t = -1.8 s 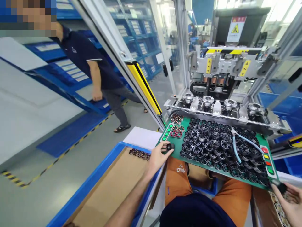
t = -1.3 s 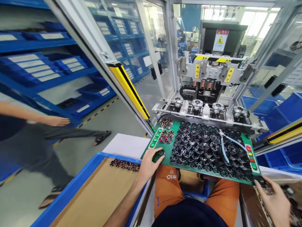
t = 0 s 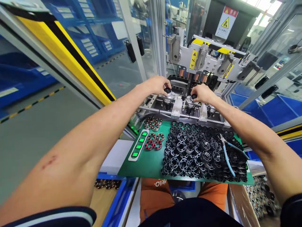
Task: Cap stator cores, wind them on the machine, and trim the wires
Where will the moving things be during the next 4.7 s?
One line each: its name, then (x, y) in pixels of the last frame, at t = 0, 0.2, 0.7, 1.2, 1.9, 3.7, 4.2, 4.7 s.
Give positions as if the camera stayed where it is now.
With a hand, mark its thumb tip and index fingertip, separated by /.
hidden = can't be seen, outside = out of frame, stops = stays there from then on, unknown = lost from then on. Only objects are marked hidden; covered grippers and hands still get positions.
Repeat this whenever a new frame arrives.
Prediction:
stator core with black end caps: hidden hidden hidden hidden (161, 159) (161, 175) (228, 102) (218, 103)
stator core with black end caps: hidden hidden hidden (195, 137) (226, 143) (257, 181) (242, 104) (232, 106)
left hand: (167, 96)/(169, 90) (166, 94)/(169, 90) (171, 104)/(171, 92) (182, 131)/(179, 124) (162, 151)/(152, 153) (143, 177)/(149, 155) (228, 106)/(217, 95) (219, 106)/(208, 99)
right hand: (194, 101)/(192, 94) (192, 102)/(191, 95) (191, 108)/(190, 95) (190, 140)/(191, 137) (223, 157)/(226, 152) (253, 179)/(255, 175) (236, 107)/(241, 103) (225, 108)/(229, 104)

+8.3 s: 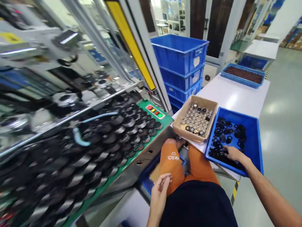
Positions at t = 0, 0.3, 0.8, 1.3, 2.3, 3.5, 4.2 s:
black plastic end cap: hidden hidden (228, 154) (233, 141) (203, 121) (197, 122) hidden
black plastic end cap: hidden hidden hidden hidden (210, 121) (205, 118) (204, 119)
left hand: (170, 174)/(171, 176) (183, 142)/(182, 147) (206, 130)/(205, 128) unknown
right hand: (220, 154)/(220, 149) (228, 163)/(223, 157) (226, 156)/(223, 155) (227, 140)/(224, 138) (205, 121)/(203, 119) (204, 119)/(207, 118) (203, 123)/(204, 120)

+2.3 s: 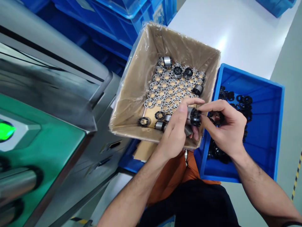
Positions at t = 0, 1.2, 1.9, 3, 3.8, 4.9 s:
silver stator core: (190, 115) (187, 124) (189, 114) (191, 116) hidden hidden
silver stator core: (188, 131) hidden (189, 132) (189, 132) hidden (194, 121)
black plastic end cap: (196, 117) (180, 124) hidden hidden hidden hidden
black plastic end cap: (216, 117) (206, 116) (200, 113) (199, 117) hidden hidden
left hand: (183, 102)/(203, 107) (214, 128)/(201, 123) (190, 105)/(199, 107) (185, 103)/(201, 110) unknown
right hand: (201, 114)/(198, 113) (204, 125)/(210, 115) (198, 123)/(201, 119) (198, 124)/(196, 119) (222, 124)/(220, 125) (213, 139)/(213, 139)

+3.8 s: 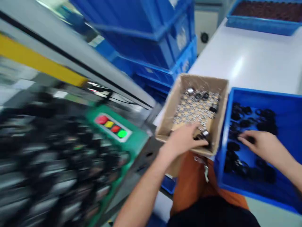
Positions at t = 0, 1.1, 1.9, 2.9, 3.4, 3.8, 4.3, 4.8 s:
silver stator core: hidden (207, 131) (208, 130) (213, 132) (213, 132) (209, 130) (203, 127) (211, 129)
black plastic end cap: hidden hidden (215, 127) (219, 132) (220, 133) (218, 133) (196, 127) hidden
black plastic end cap: hidden hidden (229, 133) (232, 135) (234, 136) (231, 137) (223, 130) (215, 129)
right hand: (240, 137)/(238, 138) (232, 152)/(233, 152) (212, 135)/(213, 123) (212, 143)/(216, 127) (213, 142)/(217, 127) (212, 144)/(215, 128) (215, 141)/(219, 125) (212, 139)/(213, 126)

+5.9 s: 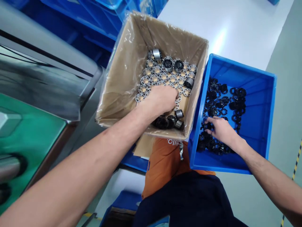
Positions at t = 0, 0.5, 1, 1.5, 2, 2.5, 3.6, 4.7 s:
silver stator core: hidden (180, 82) (171, 101) (174, 106) (174, 104) (173, 105) (161, 102) (177, 106)
silver stator core: hidden (182, 97) (171, 118) (173, 121) (173, 120) (170, 119) (170, 115) hidden
black plastic end cap: hidden (220, 112) (187, 103) (183, 105) (183, 104) (182, 106) (155, 106) hidden
black plastic end cap: hidden hidden (200, 102) (202, 111) (203, 113) (201, 114) (192, 103) (184, 106)
left hand: (174, 103)/(175, 100) (182, 92)/(176, 90) (163, 79)/(182, 95) (168, 87)/(188, 94) (167, 92)/(185, 88) (166, 95)/(185, 90) (158, 80)/(174, 90) (172, 89)/(190, 102)
right hand: (207, 129)/(205, 124) (219, 115)/(214, 104) (174, 114)/(189, 95) (172, 116)/(189, 106) (176, 116)/(180, 97) (177, 118)/(177, 100) (180, 115)/(190, 97) (177, 119)/(180, 99)

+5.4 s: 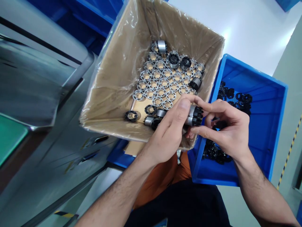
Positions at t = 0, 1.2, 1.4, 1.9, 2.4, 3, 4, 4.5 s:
silver stator core: (190, 115) (181, 110) (178, 108) (183, 91) stops
silver stator core: hidden hidden hidden hidden (178, 104) (189, 114) (190, 120) (191, 122)
black plastic end cap: (198, 116) (190, 110) (185, 109) (187, 92) stops
black plastic end cap: hidden hidden hidden (211, 153) (227, 141) (200, 118) (198, 126) (199, 124)
left hand: (187, 98)/(205, 108) (204, 109)/(191, 106) (187, 113)/(185, 107) (196, 100)/(188, 84) (176, 79)/(184, 96) (191, 100)/(198, 114) (191, 101)/(209, 110) (196, 97)/(211, 112)
right hand: (185, 132)/(195, 110) (194, 121)/(188, 100) (210, 125)/(212, 124) (208, 160)/(203, 152) (217, 140)/(218, 137) (203, 118)/(198, 109) (201, 124)/(190, 121) (201, 122)/(190, 118)

